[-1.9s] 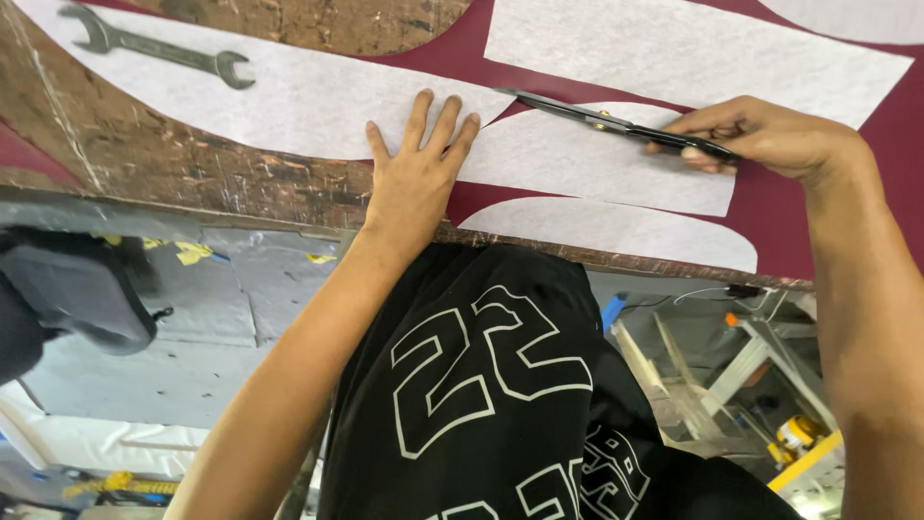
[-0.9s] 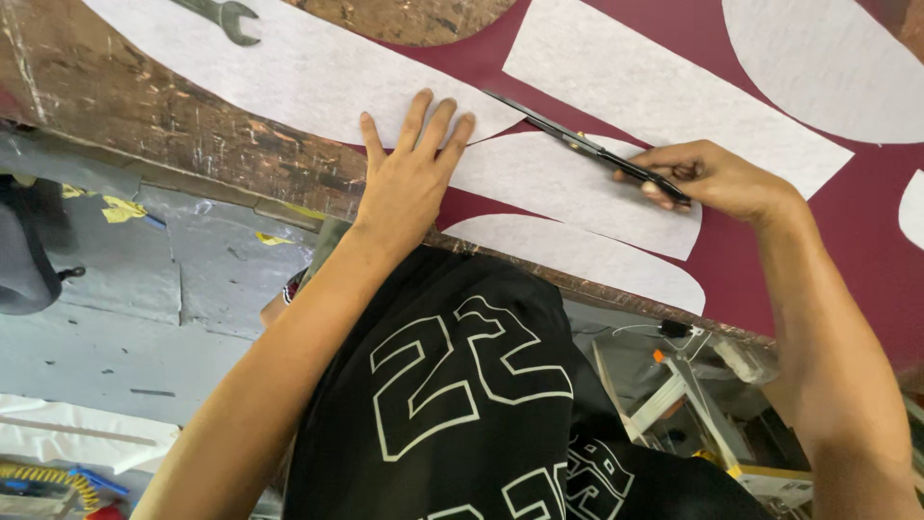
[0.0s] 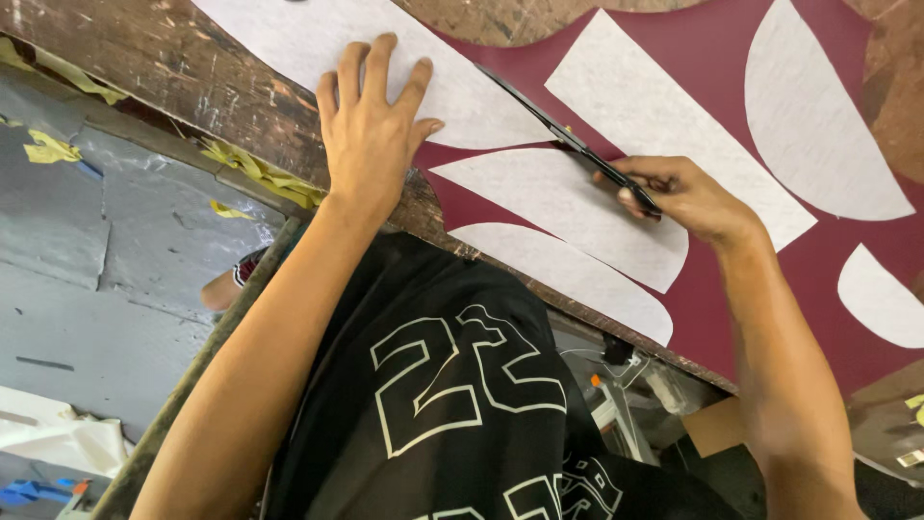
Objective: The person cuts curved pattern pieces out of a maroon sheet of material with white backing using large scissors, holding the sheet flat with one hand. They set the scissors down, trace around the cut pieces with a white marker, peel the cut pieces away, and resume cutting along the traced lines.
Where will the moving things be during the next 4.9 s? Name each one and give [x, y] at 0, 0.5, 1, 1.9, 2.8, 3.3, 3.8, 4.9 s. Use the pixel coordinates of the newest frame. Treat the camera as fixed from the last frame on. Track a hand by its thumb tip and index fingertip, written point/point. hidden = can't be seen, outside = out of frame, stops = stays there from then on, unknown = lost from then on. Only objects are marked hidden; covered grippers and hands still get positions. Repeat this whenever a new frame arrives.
large black scissors: [575, 143] [540, 131] [514, 125] [477, 119] [457, 107] [476, 45] [495, 123] [422, 67]
left hand: [434, 128]/[424, 63] [424, 133]/[402, 63] [414, 139]/[366, 45] [390, 150]/[321, 52] [384, 151]/[308, 52] [285, 83]/[236, 23] [275, 67]/outside [291, 60]/outside
right hand: [615, 198]/[598, 180] [583, 190]/[569, 172] [552, 184]/[544, 166] [519, 180]/[513, 156] [496, 168]/[490, 143] [498, 121]/[489, 114] [543, 183]/[532, 166] [467, 130]/[462, 114]

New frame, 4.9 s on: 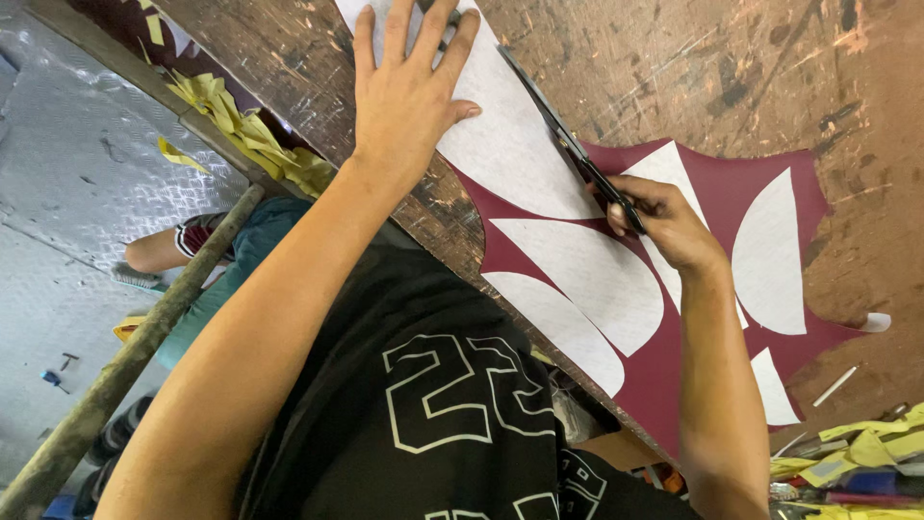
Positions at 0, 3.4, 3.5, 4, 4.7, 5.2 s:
large black scissors: [572, 147] [521, 46] [519, 38] [508, 20] outside outside
right hand: [602, 210]/[589, 192] [548, 114]/[537, 97] [547, 111]/[536, 93] [535, 91]/[527, 76] [518, 56]/[510, 43] [499, 36]/[496, 22]

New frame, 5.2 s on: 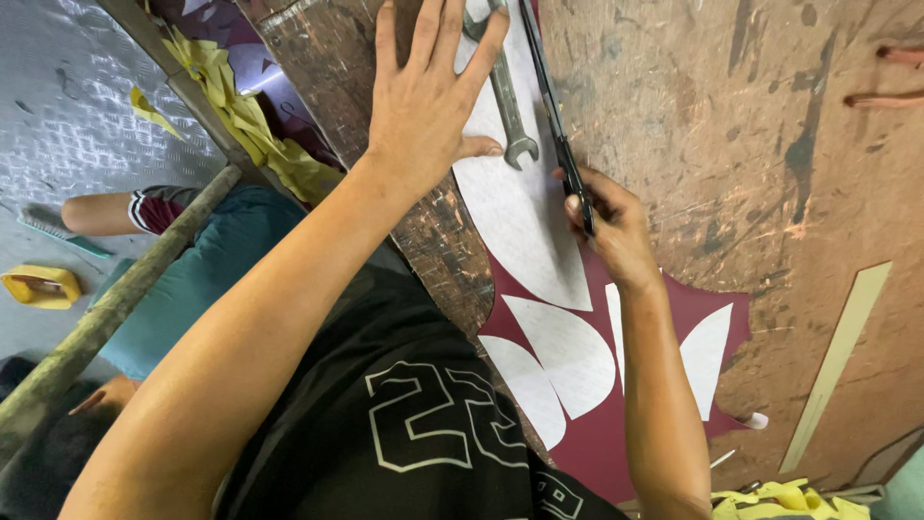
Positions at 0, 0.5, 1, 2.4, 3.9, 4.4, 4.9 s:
large black scissors: [557, 134] [557, 141] [555, 128] [557, 96] [627, 199] [592, 186] [578, 140]
right hand: [563, 199]/[559, 179] [559, 205]/[558, 179] [563, 201]/[558, 182] [564, 160]/[557, 140] [621, 271]/[607, 252] [610, 257]/[600, 230] [597, 206]/[584, 187]

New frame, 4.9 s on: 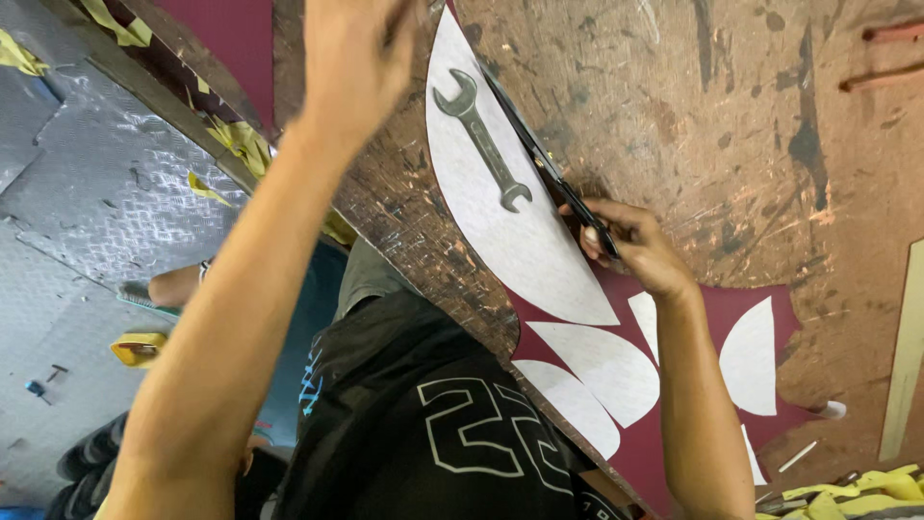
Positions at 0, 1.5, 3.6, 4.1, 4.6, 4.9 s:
large black scissors: [552, 173] [526, 151] [692, 346] [672, 414] [673, 401] [696, 395]
thin maroon trimming: [455, 14] hidden [305, 172] hidden hidden hidden
right hand: [579, 234]/[567, 215] [535, 215]/[528, 197] [684, 406]/[663, 378] [666, 439]/[672, 435] [666, 431]/[691, 431] [598, 394]/[629, 380]

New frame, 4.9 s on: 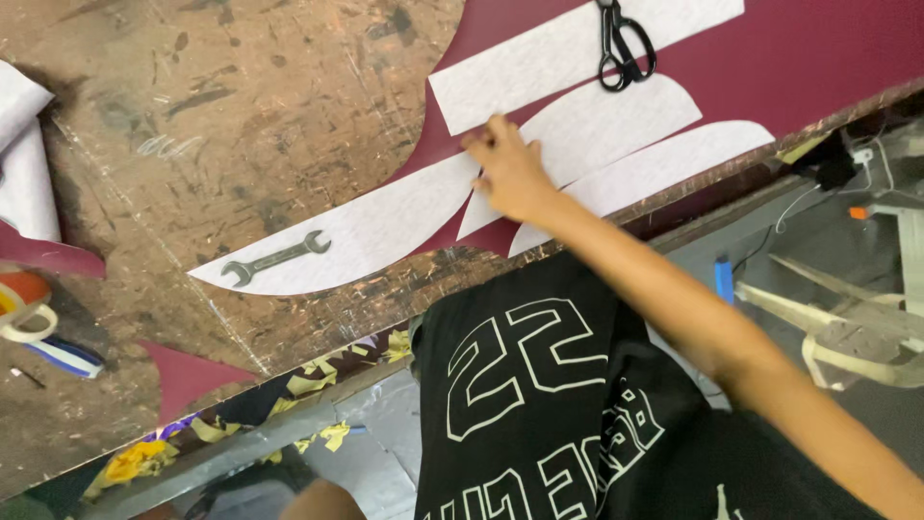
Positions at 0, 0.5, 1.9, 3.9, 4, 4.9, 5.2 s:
steel open-end wrench: [277, 257] [291, 254] [188, 220] stops
curved maroon piece with white backing: [344, 238] [355, 235] [357, 17] [314, 55] [315, 50] [349, 49] [353, 53]
left hand: [236, 338]/[186, 315] [297, 272]/[287, 254] [348, 152]/[313, 121] [423, 117]/[398, 102] [419, 113]/[393, 100] [363, 152]/[351, 140] [348, 147]/[344, 144]
right hand: [490, 180]/[479, 141] [459, 182]/[454, 168] unknown

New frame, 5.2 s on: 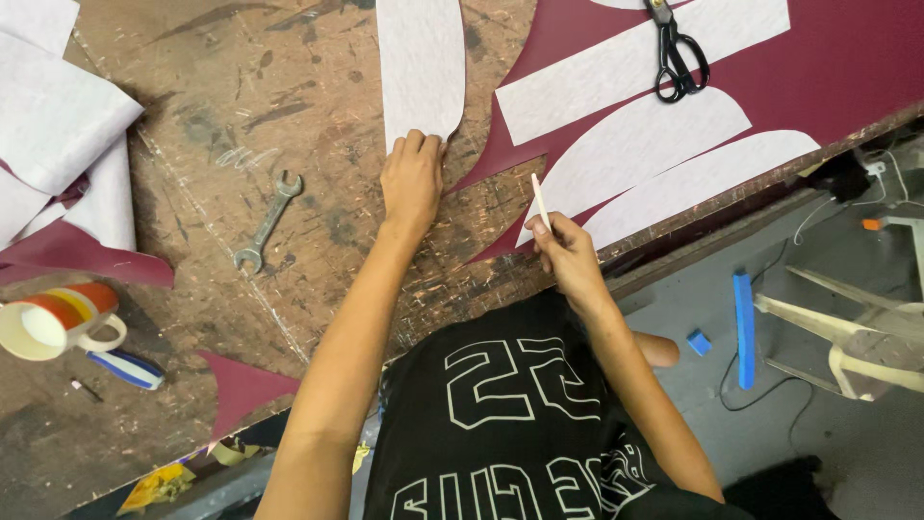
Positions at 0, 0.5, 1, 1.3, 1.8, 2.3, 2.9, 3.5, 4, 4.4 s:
curved maroon piece with white backing: [422, 65] [420, 72] [412, 72] [338, 117] [325, 74] [335, 49] [292, 161] [318, 180] [320, 183] [325, 185]
white marker pencil: [541, 204] [508, 189] [513, 190] [505, 197] [485, 193] [526, 164] [456, 205] [397, 232] [381, 223] [381, 229]
left hand: [441, 149]/[436, 146] [445, 150]/[438, 147] [396, 125]/[395, 121] [306, 141]/[304, 133] [376, 143]/[365, 115] [375, 189]/[370, 117] [305, 169]/[296, 133] [400, 251]/[367, 186] [409, 238]/[367, 188] [405, 245]/[367, 185]
right hand: [536, 224]/[526, 230] [517, 209]/[504, 213] [521, 209]/[509, 214] [513, 217]/[506, 194] [484, 192]/[465, 167] [516, 174]/[498, 147] [467, 212]/[453, 195] [413, 235]/[391, 225] [398, 228]/[377, 217] [401, 232]/[380, 224]

